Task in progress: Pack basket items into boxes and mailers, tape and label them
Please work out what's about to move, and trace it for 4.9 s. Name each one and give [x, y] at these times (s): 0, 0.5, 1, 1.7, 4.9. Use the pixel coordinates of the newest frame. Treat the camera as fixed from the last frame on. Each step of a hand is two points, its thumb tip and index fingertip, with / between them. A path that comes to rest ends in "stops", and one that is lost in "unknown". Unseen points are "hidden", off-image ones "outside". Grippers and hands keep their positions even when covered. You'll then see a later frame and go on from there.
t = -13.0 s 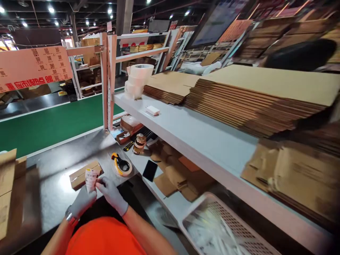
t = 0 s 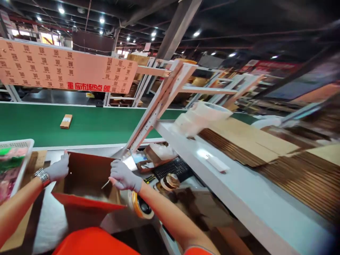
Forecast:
large brown cardboard box: [89, 188] [97, 188] [101, 187] [97, 193] [92, 196]
yellow tape dispenser with roll: [141, 205] [141, 205] [141, 205] [141, 205] [104, 180]
right hand: [106, 181]/[113, 185] [97, 189]/[101, 187] [101, 176]/[96, 167] [111, 183]/[104, 179] [110, 171]/[104, 165]

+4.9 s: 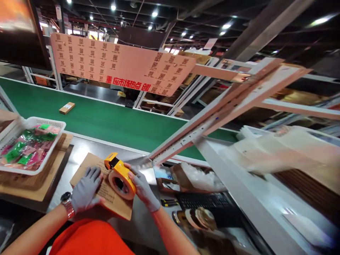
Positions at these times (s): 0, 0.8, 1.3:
large brown cardboard box: [104, 188] [111, 188] [110, 189]
left hand: [103, 196]/[103, 175] [94, 155]/[94, 155] [109, 160]/[105, 168]

